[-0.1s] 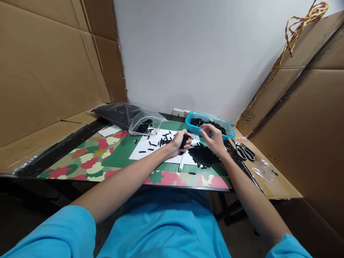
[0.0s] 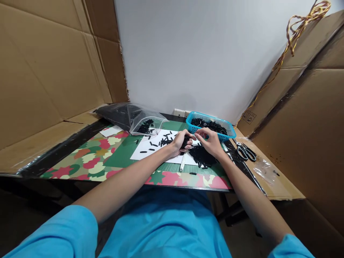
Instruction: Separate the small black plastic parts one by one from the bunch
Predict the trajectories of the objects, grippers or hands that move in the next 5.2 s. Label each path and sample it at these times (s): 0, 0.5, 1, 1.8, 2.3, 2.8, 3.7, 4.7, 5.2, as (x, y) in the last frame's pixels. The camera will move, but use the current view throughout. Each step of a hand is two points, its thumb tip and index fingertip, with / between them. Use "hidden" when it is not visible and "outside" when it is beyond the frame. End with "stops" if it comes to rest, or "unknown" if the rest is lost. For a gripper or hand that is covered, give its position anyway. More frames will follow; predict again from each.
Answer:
right hand: (195, 133)/(195, 129) (189, 138)/(190, 134) (193, 133)/(193, 130) (196, 131)/(196, 128) (196, 131)/(195, 128) (195, 132)/(194, 130) (194, 134)/(192, 131) (206, 126)/(208, 122) (190, 135)/(190, 130)

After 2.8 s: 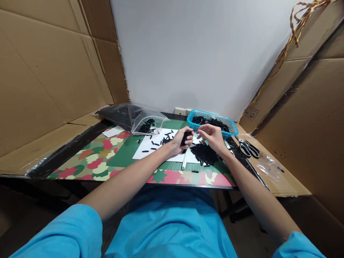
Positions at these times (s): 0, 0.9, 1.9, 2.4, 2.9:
right hand: (196, 130)/(195, 128) (195, 132)/(193, 129) (207, 123)/(209, 119) (191, 133)/(191, 128) (190, 133)/(190, 128)

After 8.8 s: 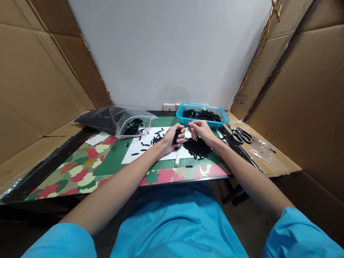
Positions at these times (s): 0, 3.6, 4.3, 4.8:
left hand: (186, 124)/(189, 126) (178, 120)/(182, 122) stops

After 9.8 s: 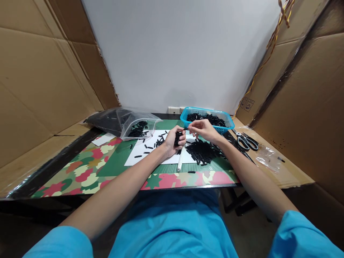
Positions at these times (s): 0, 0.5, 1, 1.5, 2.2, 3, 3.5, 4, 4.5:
small black plastic part: (186, 129) (186, 129) (196, 120) hidden hidden hidden hidden hidden hidden
right hand: (186, 129)/(184, 128) (185, 130)/(185, 128) (192, 120)/(193, 116) (179, 136)/(180, 134) (187, 128)/(185, 126) (186, 129)/(184, 129) (187, 127)/(186, 127) (185, 130)/(184, 130) (197, 118)/(199, 113)

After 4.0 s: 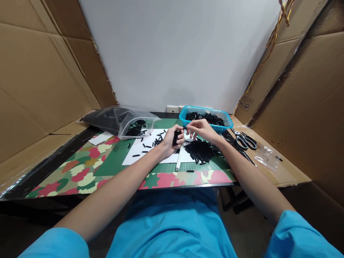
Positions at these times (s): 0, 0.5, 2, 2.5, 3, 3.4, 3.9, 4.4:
small black plastic part: hidden hidden (186, 128) (186, 129) (185, 129) (185, 129) (192, 110) hidden
right hand: (183, 129)/(183, 129) (195, 117)/(197, 112) (185, 126)/(184, 124) (184, 128)/(182, 126) unknown

